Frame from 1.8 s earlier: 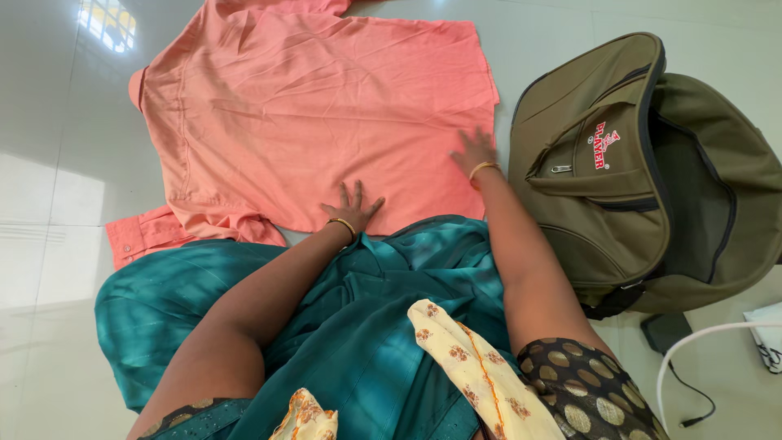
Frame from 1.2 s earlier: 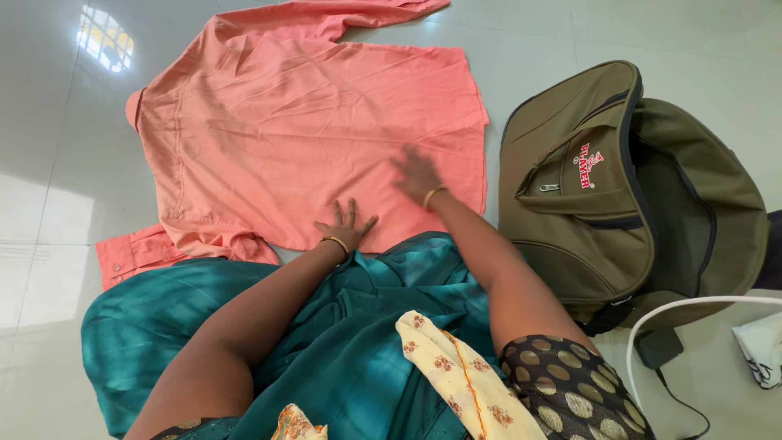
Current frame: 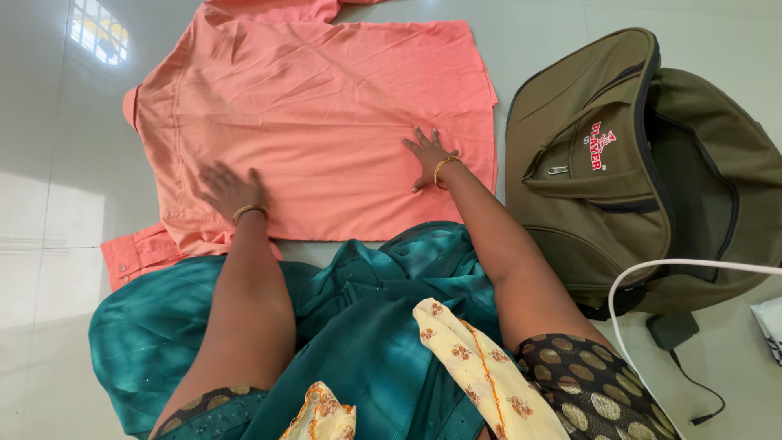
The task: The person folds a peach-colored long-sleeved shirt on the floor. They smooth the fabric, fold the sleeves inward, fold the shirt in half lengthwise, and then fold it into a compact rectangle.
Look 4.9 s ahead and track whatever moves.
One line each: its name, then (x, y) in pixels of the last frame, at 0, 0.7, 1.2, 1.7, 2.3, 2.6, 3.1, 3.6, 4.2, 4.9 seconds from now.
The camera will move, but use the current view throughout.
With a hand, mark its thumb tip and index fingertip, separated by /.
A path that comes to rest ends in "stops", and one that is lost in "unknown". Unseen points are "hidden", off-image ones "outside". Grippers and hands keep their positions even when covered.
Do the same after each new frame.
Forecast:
peach long-sleeved shirt: (315, 128) (318, 131) (325, 138) (321, 123) (323, 127) (323, 135) (322, 112) stops
left hand: (252, 170)/(214, 160) (207, 209)/(179, 203) (251, 251)/(245, 242) (180, 157)/(177, 175) (222, 217)/(231, 210) (223, 224)/(231, 215) (202, 136)/(197, 134) (196, 193)/(171, 174) (187, 202)/(184, 204) (184, 189)/(167, 189)
right hand: (417, 194)/(403, 138) (422, 185)/(410, 145) (419, 243)/(418, 233) (432, 180)/(429, 172) (458, 210)/(456, 196) (465, 210)/(473, 196) (471, 130)/(477, 122) (439, 145)/(437, 130) (429, 200)/(413, 152) (429, 200)/(414, 149)

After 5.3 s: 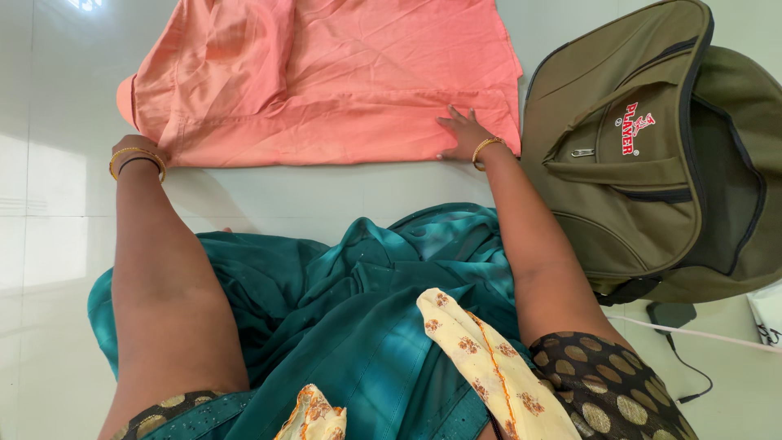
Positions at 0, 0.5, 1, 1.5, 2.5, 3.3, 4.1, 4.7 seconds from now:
left hand: (158, 161)/(155, 160) (172, 116)/(165, 124) (186, 87)/(193, 81) (361, 152)/(354, 115) (358, 153)/(349, 114) (356, 152)/(347, 113) (294, 139)/(270, 112) (222, 131)/(165, 127)
right hand: (442, 161)/(439, 119) (442, 162)/(438, 117) (438, 161)/(438, 118) (400, 134)/(409, 98) (386, 142)/(388, 104) (402, 130)/(406, 92) unknown

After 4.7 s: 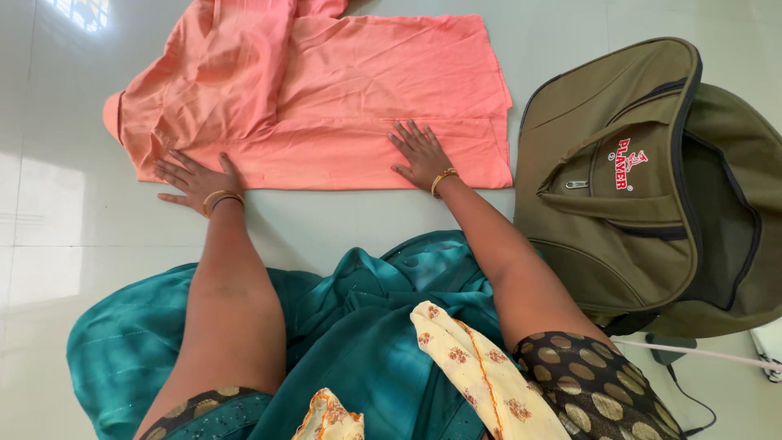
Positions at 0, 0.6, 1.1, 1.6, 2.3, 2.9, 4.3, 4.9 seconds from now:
left hand: (223, 154)/(168, 150) (360, 166)/(345, 131) (300, 157)/(278, 130) (197, 141)/(146, 141) (340, 162)/(326, 129) (341, 163)/(328, 129) (343, 166)/(329, 132) (355, 189)/(342, 151)
right hand: (393, 168)/(390, 134) (392, 164)/(388, 129) (393, 162)/(389, 128) (390, 161)/(385, 127) (406, 150)/(410, 113) (423, 131)/(443, 96) (394, 158)/(396, 121) (397, 169)/(398, 131)

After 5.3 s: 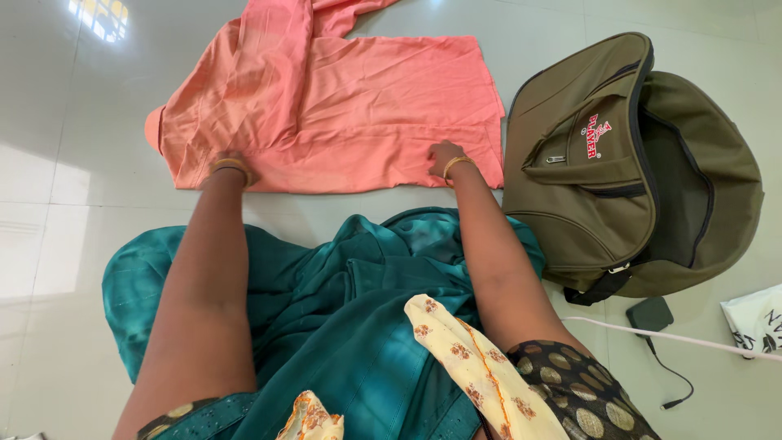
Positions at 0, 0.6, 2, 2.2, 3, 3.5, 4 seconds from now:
left hand: (257, 172)/(238, 150) (197, 171)/(178, 155) (243, 88)/(242, 81) (288, 135)/(297, 137) (290, 116)/(276, 110) (293, 97)/(276, 73) (369, 190)/(371, 186)
right hand: (429, 174)/(430, 157) (412, 170)/(416, 140) (402, 166)/(400, 142) (402, 165)/(401, 140) (400, 166)/(399, 142) (398, 162)/(397, 139) (393, 153)/(393, 126)

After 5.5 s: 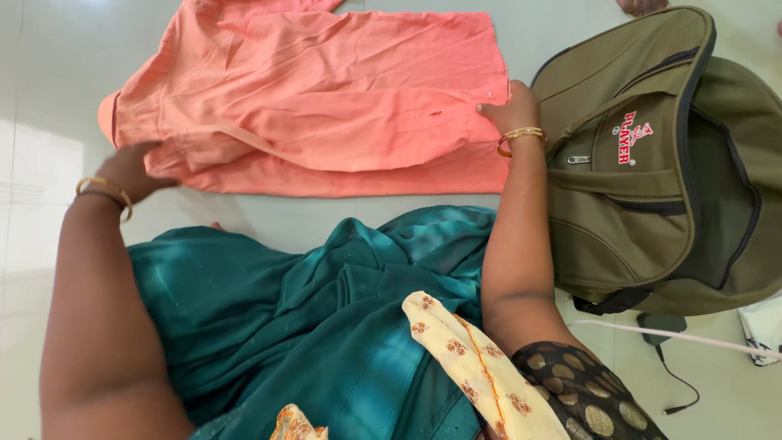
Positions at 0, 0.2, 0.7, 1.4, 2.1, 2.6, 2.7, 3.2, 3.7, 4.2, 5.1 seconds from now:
left hand: (181, 185)/(161, 141) (200, 156)/(195, 122) (194, 151)/(209, 149) (195, 175)/(199, 159) (183, 166)/(193, 159) (172, 175)/(165, 176) (170, 170)/(162, 173) (348, 143)/(353, 124) (346, 146)/(334, 110) (280, 116)/(266, 96) (310, 111)/(301, 90)
right hand: (481, 110)/(502, 90) (475, 114)/(501, 82) (505, 99)/(510, 83) (491, 146)/(491, 138) (496, 136)/(496, 128) (495, 149)/(499, 137) (499, 129)/(505, 124) (448, 157)/(456, 140) (437, 151)/(445, 134) stops

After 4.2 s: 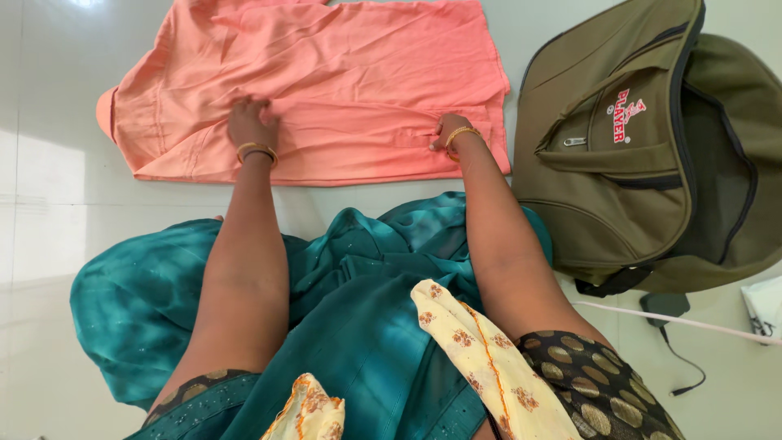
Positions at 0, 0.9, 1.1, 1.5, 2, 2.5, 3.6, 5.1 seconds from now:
peach long-sleeved shirt: (309, 94) (312, 93) (316, 90) (311, 89) (308, 90) (305, 92) (319, 121) (309, 117)
left hand: (279, 118)/(264, 99) (309, 113)/(300, 92) (377, 158)/(371, 122) (308, 136)/(291, 106) (299, 133)/(280, 104) (299, 133)/(281, 103) (336, 186)/(320, 148) (301, 72)/(256, 40)
right hand: (434, 150)/(442, 132) (437, 152)/(444, 133) (437, 151)/(444, 132) (433, 147)/(441, 129) (338, 151)/(330, 120) (370, 140)/(370, 107) (419, 147)/(435, 122) (296, 15)/outside

